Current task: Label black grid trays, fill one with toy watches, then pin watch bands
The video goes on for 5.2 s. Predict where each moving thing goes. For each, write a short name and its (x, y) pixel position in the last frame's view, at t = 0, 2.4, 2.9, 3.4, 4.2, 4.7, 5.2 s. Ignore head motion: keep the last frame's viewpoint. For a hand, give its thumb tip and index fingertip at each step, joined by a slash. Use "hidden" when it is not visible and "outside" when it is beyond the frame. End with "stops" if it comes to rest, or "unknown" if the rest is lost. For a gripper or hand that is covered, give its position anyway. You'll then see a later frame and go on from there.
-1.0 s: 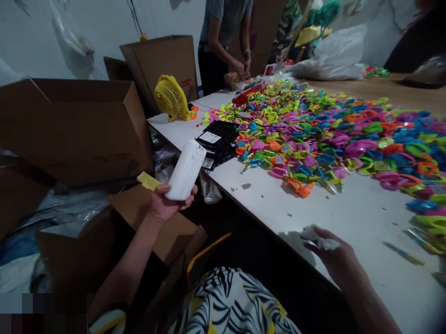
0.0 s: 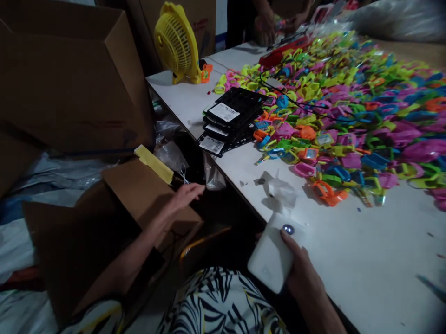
white power bank: (275, 252) (283, 202) (283, 202) (283, 202) (287, 202) (293, 203) (283, 193)
black charging cable: hidden (190, 220) (183, 261) (262, 272) (305, 215) (310, 222) (321, 229)
right hand: (280, 229)/(267, 235) (189, 200)/(174, 207) (226, 243)/(213, 217) (315, 277)/(296, 250) (308, 207)/(299, 207) (311, 213)/(306, 212) (317, 237)/(309, 230)

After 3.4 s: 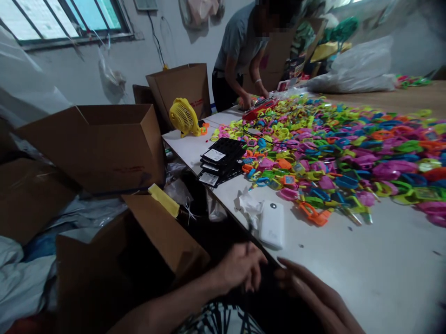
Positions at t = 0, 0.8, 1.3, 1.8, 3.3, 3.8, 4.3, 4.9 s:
white power bank: (272, 224) (276, 223) (279, 223) (267, 213) (275, 234) (273, 238) (280, 249) (280, 246)
black charging cable: (248, 278) (291, 236) (299, 242) (299, 244) (296, 239) (300, 258) (307, 272) (307, 268)
left hand: (257, 245)/(262, 259) (284, 224)/(265, 202) (288, 224)/(272, 202) (249, 191)/(272, 198) (277, 250)/(294, 218) (270, 246)/(302, 238) (275, 259)/(312, 253) (274, 255)/(312, 250)
right hand: (285, 274)/(276, 259) (289, 224)/(288, 228) (293, 230)/(295, 232) (291, 246)/(292, 245) (320, 242)/(324, 261) (324, 263)/(331, 285) (336, 284)/(340, 308) (327, 282)/(321, 280)

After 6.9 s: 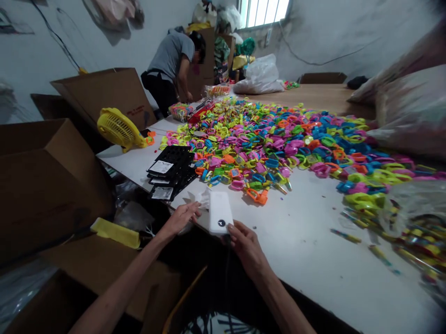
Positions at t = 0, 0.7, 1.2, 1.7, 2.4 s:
white power bank: (220, 212) (188, 200) (197, 190) (192, 193) (192, 193)
crumpled white tissue: (200, 200) (205, 204) (231, 205) (254, 219) (248, 237)
black charging cable: (228, 255) (179, 220) stops
left hand: (200, 203)/(204, 207) (186, 197)/(189, 195) (193, 186)/(197, 184) (227, 312)/(234, 305) (191, 263)/(202, 249)
right hand: (229, 225)/(223, 220) (211, 203)/(211, 199) (242, 210)/(244, 214) (254, 221)/(254, 218) (248, 238)/(251, 237)

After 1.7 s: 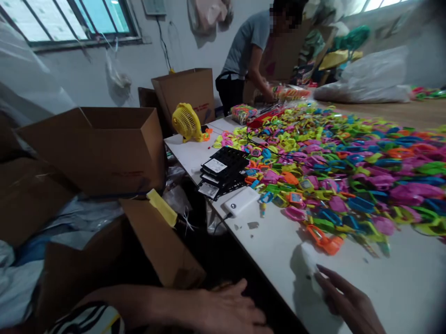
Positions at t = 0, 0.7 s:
crumpled white tissue: (311, 264) (301, 284)
left hand: outside (226, 273)/(241, 266)
right hand: (316, 270)/(313, 263) (307, 289)/(307, 287)

